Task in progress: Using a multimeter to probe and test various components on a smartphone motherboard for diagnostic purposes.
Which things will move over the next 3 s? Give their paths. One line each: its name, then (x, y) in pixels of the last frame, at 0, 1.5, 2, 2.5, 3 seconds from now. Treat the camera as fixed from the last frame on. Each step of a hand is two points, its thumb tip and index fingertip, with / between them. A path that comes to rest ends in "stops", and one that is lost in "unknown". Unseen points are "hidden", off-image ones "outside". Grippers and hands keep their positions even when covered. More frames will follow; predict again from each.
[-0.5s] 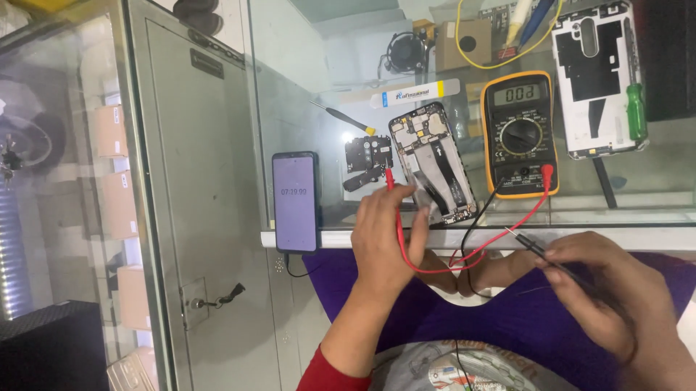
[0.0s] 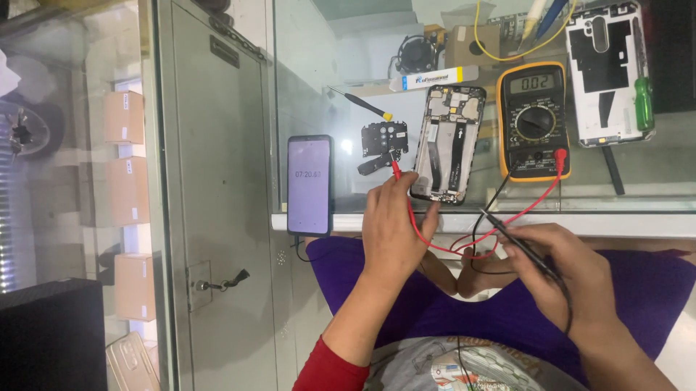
red multimeter probe: (396, 169) (406, 176) (400, 173) (418, 113) (420, 109)
black multimeter probe: (511, 237) (476, 214) stops
left hand: (434, 205)/(415, 177) (434, 195)/(426, 182) (424, 200)/(419, 179) (416, 108)/(435, 109) (420, 102)/(429, 112)
right hand: (512, 251)/(512, 233) (479, 229)/(476, 211) stops

